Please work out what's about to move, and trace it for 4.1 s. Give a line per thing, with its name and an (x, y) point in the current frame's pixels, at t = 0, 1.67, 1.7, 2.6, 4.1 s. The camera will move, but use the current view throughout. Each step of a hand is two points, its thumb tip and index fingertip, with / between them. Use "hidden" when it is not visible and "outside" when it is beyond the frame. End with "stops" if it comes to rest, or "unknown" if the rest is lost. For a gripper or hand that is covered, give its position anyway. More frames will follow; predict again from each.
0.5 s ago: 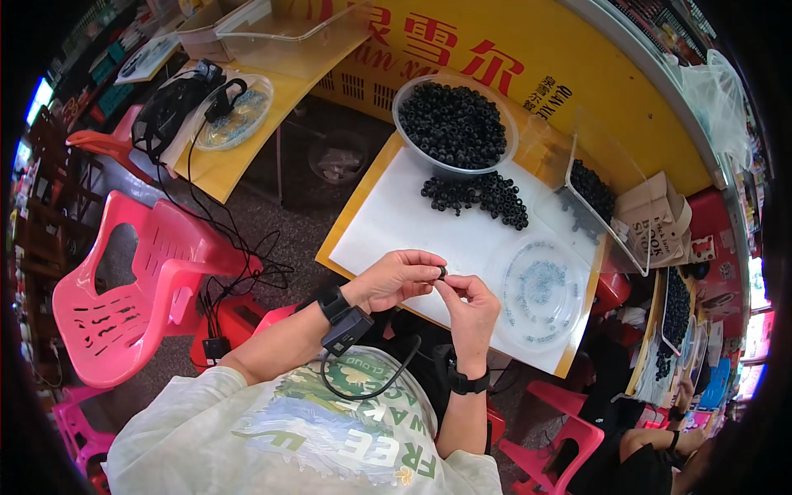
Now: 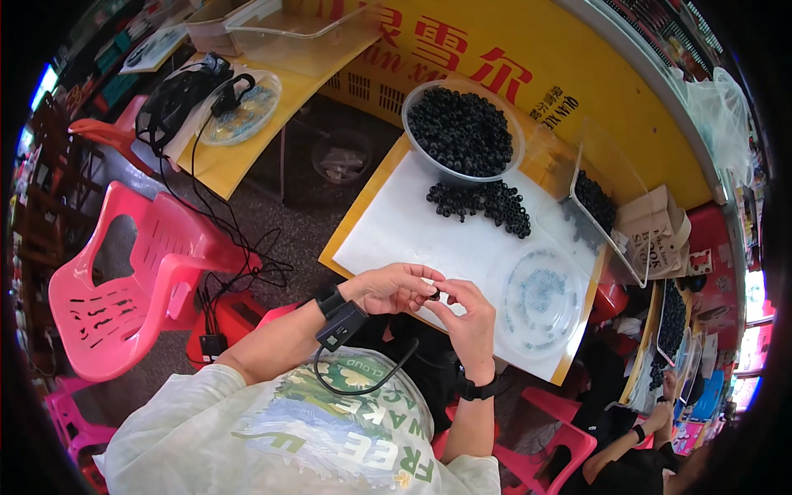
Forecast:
small black round plastic cap: (434, 295) (432, 271) (430, 275) (409, 257) (413, 259)
left hand: (431, 289)/(442, 280) (427, 260)/(437, 261) (428, 263)/(437, 265) (402, 253)/(410, 246) (405, 256)/(412, 251)
right hand: (432, 304)/(441, 285) (445, 272)/(448, 263) (440, 277)/(442, 268) (463, 272)/(465, 264) (511, 319)/(510, 313)

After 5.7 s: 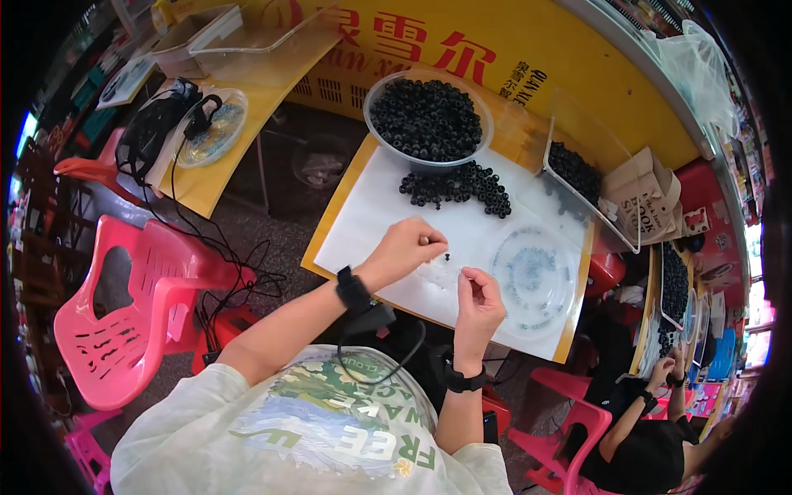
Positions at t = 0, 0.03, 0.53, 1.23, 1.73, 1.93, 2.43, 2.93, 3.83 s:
small black round plastic cap: hidden hidden (424, 247) (417, 265) (411, 261) (416, 262) (429, 264) (429, 264) (426, 282)
tiny black plastic plug: (447, 256) (447, 256) (447, 256) (447, 256) (444, 261) (443, 263) (440, 269) (431, 270) hidden
left hand: (442, 250)/(441, 247) (442, 246)/(441, 242) (418, 246)/(427, 237) (408, 263)/(418, 255) (401, 261)/(411, 256) unknown
right hand: (462, 279)/(463, 274) (464, 279)/(465, 274) (455, 277)/(456, 270) (427, 272)/(429, 260) (451, 257)/(454, 250) (456, 263)/(453, 256) (445, 274)/(446, 264) (435, 275)/(436, 267) (422, 291)/(424, 274)

